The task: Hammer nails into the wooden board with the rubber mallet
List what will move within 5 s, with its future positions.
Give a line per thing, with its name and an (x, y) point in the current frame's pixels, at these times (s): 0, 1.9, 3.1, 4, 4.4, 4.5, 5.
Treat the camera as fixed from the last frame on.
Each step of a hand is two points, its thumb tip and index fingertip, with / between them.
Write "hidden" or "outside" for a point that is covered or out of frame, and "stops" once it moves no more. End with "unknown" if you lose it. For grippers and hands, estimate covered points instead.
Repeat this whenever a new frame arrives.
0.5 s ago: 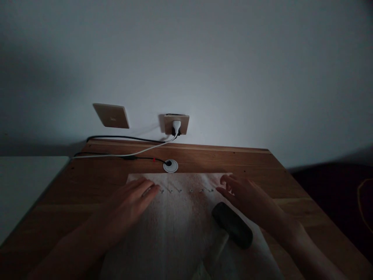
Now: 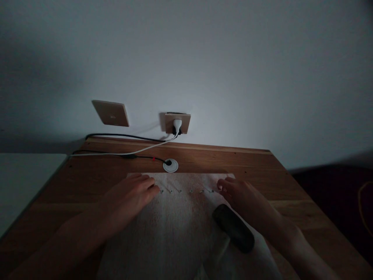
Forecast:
left hand: (143, 193)/(151, 201) (163, 188)/(164, 196) (167, 191)/(172, 198) (178, 216)/(169, 217) (171, 190)/(184, 189) (172, 190)/(184, 189) (177, 191)/(183, 195)
right hand: (226, 189)/(219, 195) (221, 188)/(206, 192) (207, 189)/(197, 194) (194, 193)/(191, 196) (197, 188)/(187, 194) (195, 188)/(185, 193) (198, 221)/(195, 232)

